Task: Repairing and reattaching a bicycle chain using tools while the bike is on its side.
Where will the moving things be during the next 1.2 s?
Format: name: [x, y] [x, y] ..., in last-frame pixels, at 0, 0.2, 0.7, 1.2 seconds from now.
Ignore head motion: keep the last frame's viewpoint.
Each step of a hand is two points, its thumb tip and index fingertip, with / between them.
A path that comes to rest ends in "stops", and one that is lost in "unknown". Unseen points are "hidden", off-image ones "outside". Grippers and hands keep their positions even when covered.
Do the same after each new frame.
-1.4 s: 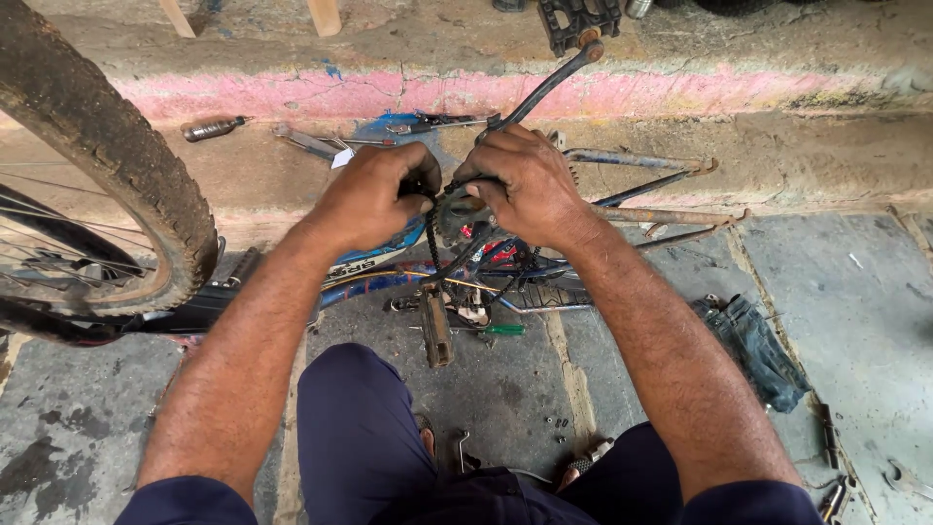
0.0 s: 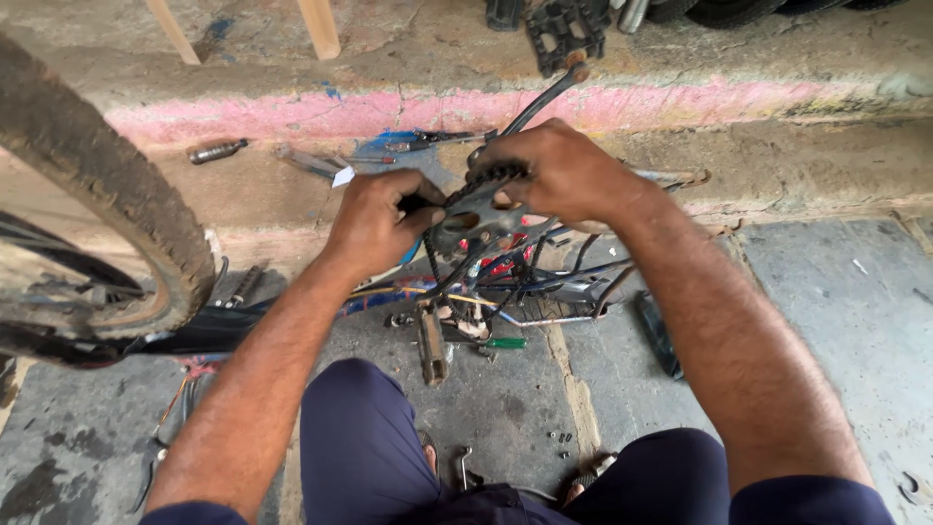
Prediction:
black bicycle chain: [455, 194] [464, 191] [525, 173] [566, 185]
bicycle crankset with chainring and pedals: [478, 217] [483, 215] [500, 214] [505, 216]
right hand: [494, 201]/[479, 167] [513, 196]/[505, 161] [646, 182]/[644, 174] [740, 205]/[736, 196]

